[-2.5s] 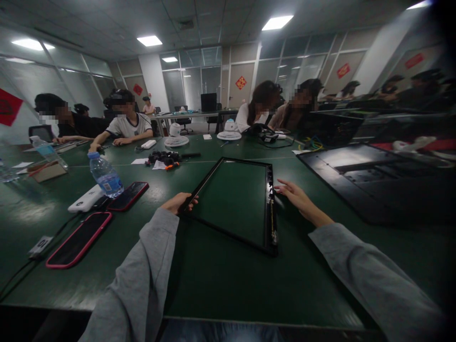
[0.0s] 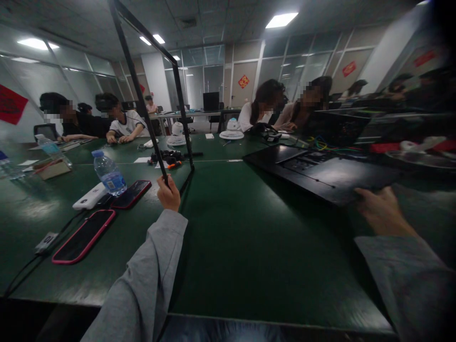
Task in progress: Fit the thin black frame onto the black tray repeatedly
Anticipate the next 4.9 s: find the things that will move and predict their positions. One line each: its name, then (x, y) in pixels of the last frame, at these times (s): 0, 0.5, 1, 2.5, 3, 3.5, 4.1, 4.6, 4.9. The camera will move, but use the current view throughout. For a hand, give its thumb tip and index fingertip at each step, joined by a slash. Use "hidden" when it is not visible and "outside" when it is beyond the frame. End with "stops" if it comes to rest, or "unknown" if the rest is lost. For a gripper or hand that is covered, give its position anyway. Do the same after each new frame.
thin black rectangular frame: (161, 103) (177, 101) (218, 103) (237, 176) (236, 175) (235, 179) stops
black plastic tray: (288, 182) (245, 183) (241, 184) (237, 182) stops
left hand: (169, 177)/(168, 175) (174, 177)/(171, 175) (186, 182)/(181, 176) (209, 204)/(202, 201) (182, 187)/(180, 184) (181, 186)/(180, 179) (181, 187)/(179, 181) (182, 188)/(179, 183) (183, 182)/(174, 175)

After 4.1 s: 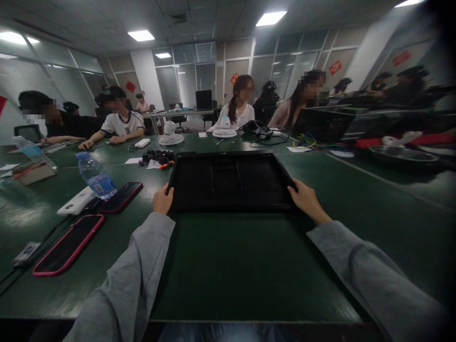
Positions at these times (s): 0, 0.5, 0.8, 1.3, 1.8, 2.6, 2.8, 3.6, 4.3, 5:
left hand: (172, 188)/(171, 182) (173, 189)/(171, 184) (174, 183)/(165, 176) (222, 189)/(218, 177) (191, 185)/(185, 173) (175, 187)/(174, 175) stops
right hand: (290, 186)/(288, 179) (288, 185)/(287, 177) (289, 179)/(301, 168) (226, 186)/(232, 174) (257, 180)/(264, 168) (256, 160)/(268, 149) (245, 159)/(259, 151) (173, 171)/(172, 162) (239, 204)/(234, 188) (277, 185)/(282, 177)

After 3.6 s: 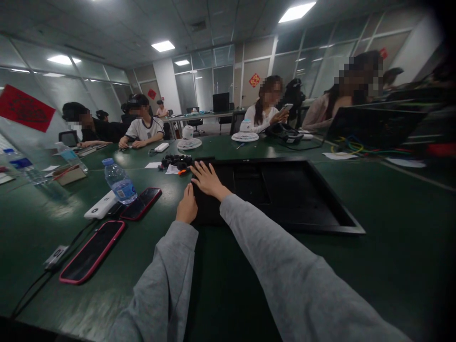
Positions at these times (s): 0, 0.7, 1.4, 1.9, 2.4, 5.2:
thin black rectangular frame: (260, 193) (260, 193) (255, 191) (254, 190) (254, 190) (277, 173)
black plastic tray: (260, 194) (260, 194) (260, 194) (254, 194) (253, 194) outside
right hand: (193, 179)/(192, 169) (273, 225)/(266, 204) (322, 203)/(327, 192) (330, 201)/(332, 194) (325, 202)/(325, 188) (387, 189)/(420, 168)

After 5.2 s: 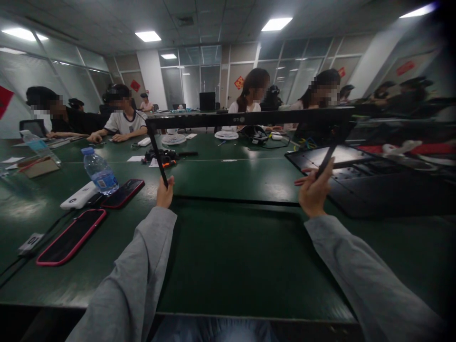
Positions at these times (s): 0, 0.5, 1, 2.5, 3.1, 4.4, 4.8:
thin black rectangular frame: (241, 161) (241, 164) (238, 161) (241, 163) (239, 162) (231, 179) (232, 179)
left hand: (173, 177)/(169, 174) (182, 180)/(176, 179) (179, 180)/(172, 177) (175, 178)/(169, 173) (176, 183)/(169, 173) (184, 186)/(182, 180) (202, 203)/(199, 195)
right hand: (313, 173)/(331, 159) (297, 180)/(308, 172) (289, 184)/(291, 178) (297, 182)/(301, 175) (287, 187)/(290, 180) (291, 186)/(290, 180) (295, 184)/(291, 183)

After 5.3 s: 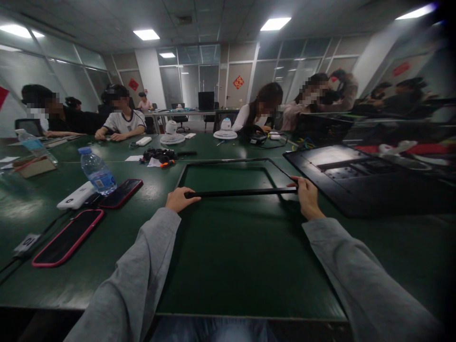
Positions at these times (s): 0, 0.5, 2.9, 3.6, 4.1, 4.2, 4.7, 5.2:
thin black rectangular frame: (234, 177) (234, 177) (217, 127) (236, 152) (236, 170) (236, 172) (234, 175) (234, 177)
black plastic tray: (361, 178) (361, 178) hidden (233, 180) stops
left hand: (200, 198)/(195, 195) (202, 198)/(196, 195) (184, 180)/(179, 179) (191, 187)/(186, 183) (197, 195)/(192, 189) (197, 196)/(193, 190) (196, 199)/(193, 193) (189, 187)/(185, 179)

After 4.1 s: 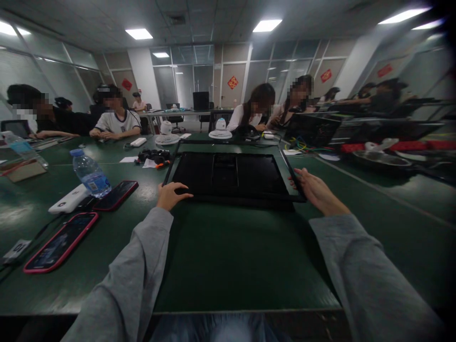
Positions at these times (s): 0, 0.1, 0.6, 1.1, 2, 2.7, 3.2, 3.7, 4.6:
thin black rectangular frame: (230, 169) (231, 171) (228, 174) (228, 176) stops
left hand: (192, 194)/(188, 189) (193, 196)/(188, 190) (192, 199)/(188, 193) (184, 187)/(181, 180) (175, 186)/(172, 184) (179, 183)/(170, 177) (197, 187)/(191, 176) (195, 188)/(193, 179) (217, 194)/(218, 183)
right hand: (295, 172)/(291, 171) (289, 177)/(289, 173) (283, 181)/(283, 174) (279, 185)/(283, 177) (285, 183)/(282, 177) (288, 182)/(290, 174) (250, 184)/(257, 170) (250, 185)/(253, 174) (222, 193)/(220, 182)

